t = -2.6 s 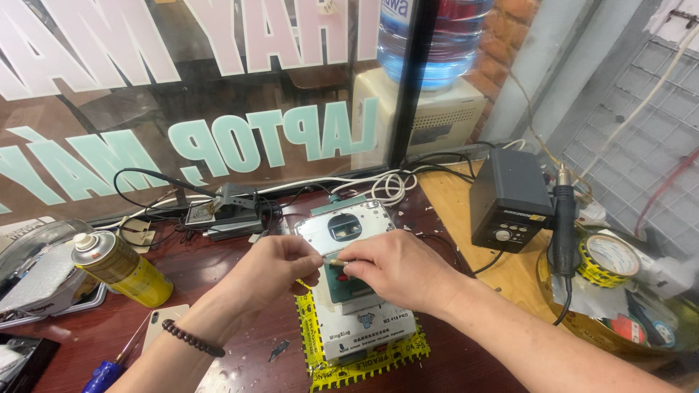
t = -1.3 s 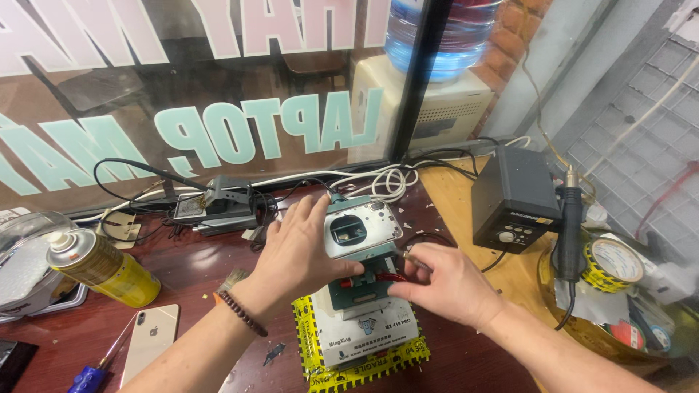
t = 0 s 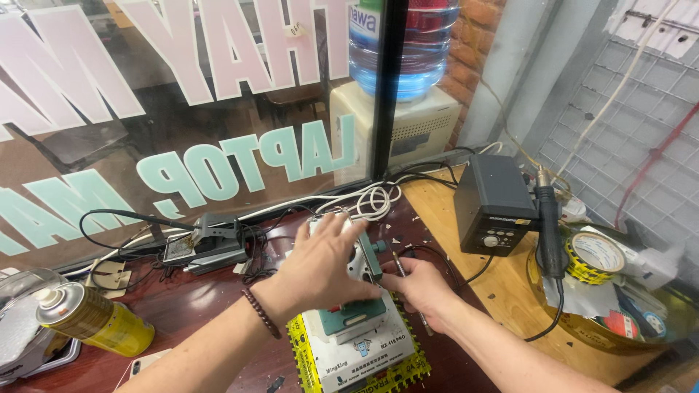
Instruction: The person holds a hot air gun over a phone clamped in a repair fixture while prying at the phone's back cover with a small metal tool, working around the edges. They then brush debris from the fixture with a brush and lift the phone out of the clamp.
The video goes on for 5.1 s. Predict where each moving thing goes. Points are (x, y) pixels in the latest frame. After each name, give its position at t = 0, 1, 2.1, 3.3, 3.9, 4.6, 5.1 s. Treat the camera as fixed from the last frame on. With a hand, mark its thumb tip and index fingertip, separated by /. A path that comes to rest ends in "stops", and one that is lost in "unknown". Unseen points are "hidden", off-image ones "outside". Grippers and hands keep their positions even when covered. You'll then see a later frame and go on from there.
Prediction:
thin metal prying tool: (408, 286) (409, 278) (420, 271) (418, 299) (387, 268) (390, 266) (383, 262)
left hand: (373, 299)/(359, 219) (301, 235)/(294, 220) (315, 240)/(302, 225) (379, 286)/(329, 222) (380, 287)/(330, 224) stops
right hand: (381, 279)/(381, 276) (391, 291)/(406, 297) (400, 277)/(409, 290) (393, 278)/(386, 263) (394, 275)/(388, 265) (400, 275)/(391, 265) (390, 268)/(381, 262)

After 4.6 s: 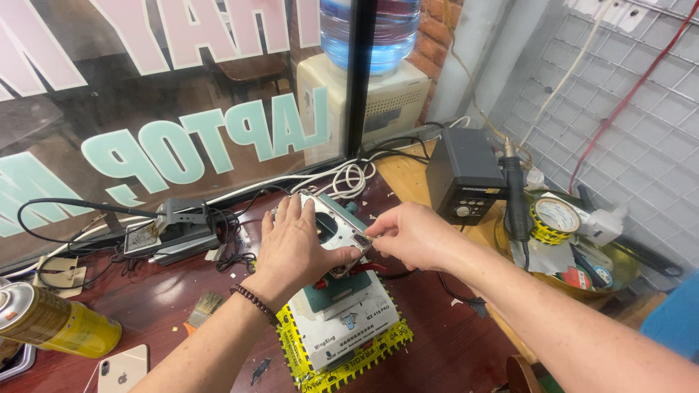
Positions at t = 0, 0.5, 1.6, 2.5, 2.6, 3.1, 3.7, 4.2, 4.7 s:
thin metal prying tool: (368, 238) (361, 235) (357, 232) (353, 232) (353, 230) (350, 231) (354, 230) (349, 229) (349, 228)
right hand: (378, 245)/(369, 237) (368, 239)/(359, 234) (364, 237)/(357, 232) (356, 234)/(352, 229) (357, 234)/(352, 230) (357, 232)/(351, 228) (359, 232)/(352, 227) (352, 229)/(347, 224) (351, 228)/(344, 222)

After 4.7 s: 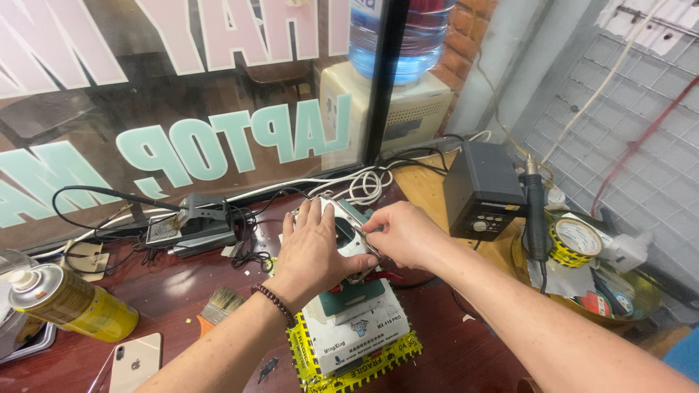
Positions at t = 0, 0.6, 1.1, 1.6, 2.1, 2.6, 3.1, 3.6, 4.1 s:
thin metal prying tool: (365, 238) (365, 238) (368, 240) (367, 238) (366, 237) (362, 232) (376, 226) (383, 217) (358, 225)
left hand: (374, 267)/(324, 207) (374, 267)/(325, 206) (374, 268)/(324, 207) (373, 269)/(321, 206) (373, 265)/(324, 204) (372, 266)/(322, 205) (373, 255)/(327, 209) (329, 190)/(317, 183) (350, 264)/(314, 205)
right hand: (368, 238)/(360, 231) (369, 238)/(364, 232) (372, 239)/(368, 233) (367, 237)/(363, 232) (365, 231)/(360, 227) (361, 227)/(356, 222) (373, 225)/(368, 217) (385, 219)/(378, 211) (365, 225)/(352, 218)

